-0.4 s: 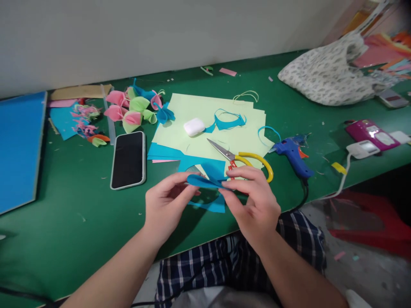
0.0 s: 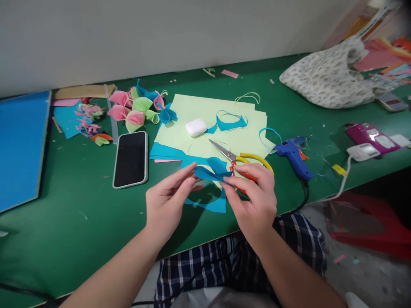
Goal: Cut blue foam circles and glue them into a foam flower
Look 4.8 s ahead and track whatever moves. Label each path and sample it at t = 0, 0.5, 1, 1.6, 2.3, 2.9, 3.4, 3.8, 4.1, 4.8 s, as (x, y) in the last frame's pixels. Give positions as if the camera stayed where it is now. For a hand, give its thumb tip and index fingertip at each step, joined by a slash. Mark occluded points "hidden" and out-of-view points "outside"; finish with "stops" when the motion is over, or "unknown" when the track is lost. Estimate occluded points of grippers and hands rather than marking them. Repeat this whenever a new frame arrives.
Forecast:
folded blue foam circle: (211, 175) (218, 174) (221, 172) (222, 168) (235, 168) (237, 183) (235, 185) (227, 182) (225, 186) (234, 183)
left hand: (192, 178)/(192, 166) (205, 195)/(207, 175) (209, 196)/(213, 176) (214, 201)/(213, 165) (262, 232)/(256, 206) (261, 245)/(228, 211) (253, 242)/(218, 202) (216, 222)/(208, 196) (216, 196)/(223, 186) (220, 199)/(228, 199)
right hand: (226, 180)/(225, 181) (230, 177)/(226, 178) (232, 176)/(226, 177) (232, 174)/(228, 175) (245, 182)/(243, 183) (244, 185)/(243, 187) (243, 186)/(242, 189) (243, 183)/(240, 184) (242, 186)/(233, 187) (251, 190)/(247, 166)

